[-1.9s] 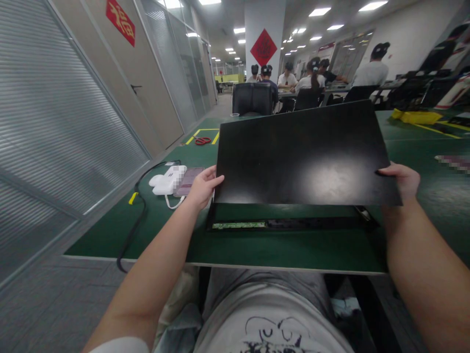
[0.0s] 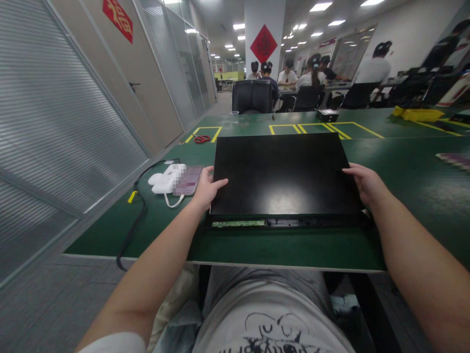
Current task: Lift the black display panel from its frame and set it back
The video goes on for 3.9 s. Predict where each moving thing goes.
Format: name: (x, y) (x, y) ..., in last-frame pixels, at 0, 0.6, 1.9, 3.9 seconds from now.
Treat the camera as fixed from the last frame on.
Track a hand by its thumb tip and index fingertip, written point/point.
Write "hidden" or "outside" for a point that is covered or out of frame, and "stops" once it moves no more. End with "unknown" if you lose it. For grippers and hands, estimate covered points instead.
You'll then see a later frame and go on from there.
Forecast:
black display panel: (283, 174) (284, 177) (280, 181) (280, 186)
left hand: (229, 181)/(216, 170) (231, 185)/(219, 175) (230, 189)/(220, 178) (231, 192)/(224, 185)
right hand: (339, 173)/(337, 166) (338, 176)/(335, 169) (329, 180)/(331, 172) unknown

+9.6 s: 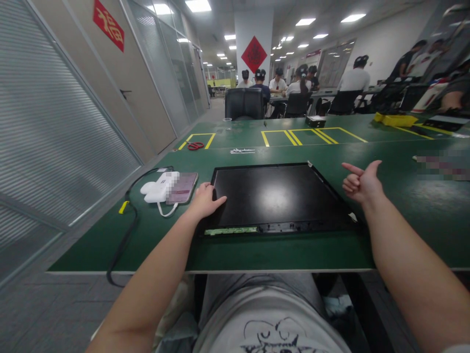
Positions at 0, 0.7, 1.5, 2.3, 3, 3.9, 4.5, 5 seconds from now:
black display panel: (269, 193) (269, 193) (271, 193) (270, 186) (269, 186) (269, 185) (268, 183) (271, 181)
left hand: (223, 198)/(216, 190) (222, 197)/(216, 190) (208, 194)/(214, 196) (211, 183)/(211, 176) (222, 183)/(211, 175) (221, 179)/(216, 178) (218, 182)/(220, 173) (215, 182)/(218, 167)
right hand: (376, 155)/(339, 166) (335, 168)/(341, 174) (326, 186)/(328, 185) (328, 186)/(329, 184) (327, 186)/(328, 184) (326, 186)/(328, 184) (325, 184)/(326, 179) (327, 177)/(327, 182)

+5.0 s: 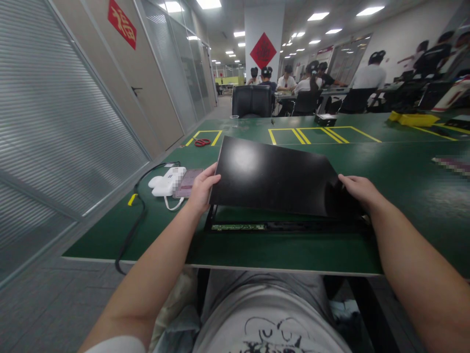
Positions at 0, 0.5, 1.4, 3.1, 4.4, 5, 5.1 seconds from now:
black display panel: (278, 178) (285, 168) (328, 157) (369, 161) hidden (287, 155) (285, 153)
left hand: (222, 177)/(224, 163) (212, 175)/(218, 163) (229, 188)/(230, 183) (232, 194)/(233, 190) (221, 174)/(218, 172) (219, 177)/(212, 167) (220, 175)/(211, 167)
right hand: (336, 178)/(336, 182) (352, 166)/(337, 163) (380, 166)/(384, 158) (372, 174)/(395, 174) unknown

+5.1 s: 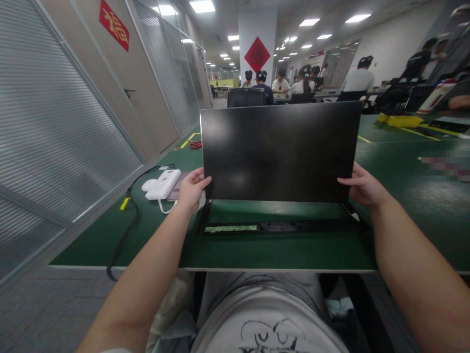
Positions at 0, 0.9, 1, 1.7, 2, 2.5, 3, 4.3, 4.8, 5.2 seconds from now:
black display panel: (278, 154) (271, 178) (269, 180) (267, 185) (266, 186) (269, 187) stops
left hand: (214, 178)/(205, 170) (222, 182)/(208, 183) (219, 179)/(206, 183) (217, 178)/(207, 186) (218, 179)/(209, 184) (219, 183)/(214, 189) (220, 184)/(213, 190) (221, 187)/(216, 193) (218, 185)/(215, 193) (214, 186)/(217, 191)
right hand: (336, 182)/(336, 162) (325, 188)/(323, 180) (325, 188)/(325, 180) (329, 179)/(332, 172) (328, 179)/(331, 173) (331, 179)/(333, 172) (332, 179)/(333, 175) unknown

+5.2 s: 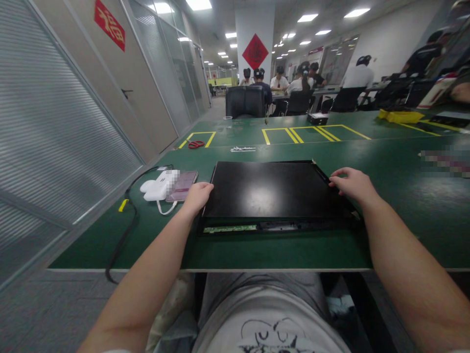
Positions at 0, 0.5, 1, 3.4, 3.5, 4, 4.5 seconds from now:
left hand: (213, 186)/(215, 192) (217, 186)/(219, 184) (214, 186)/(219, 183) (214, 192)/(217, 192) (216, 191)/(216, 188) (239, 221)/(234, 214) (238, 224)/(235, 219)

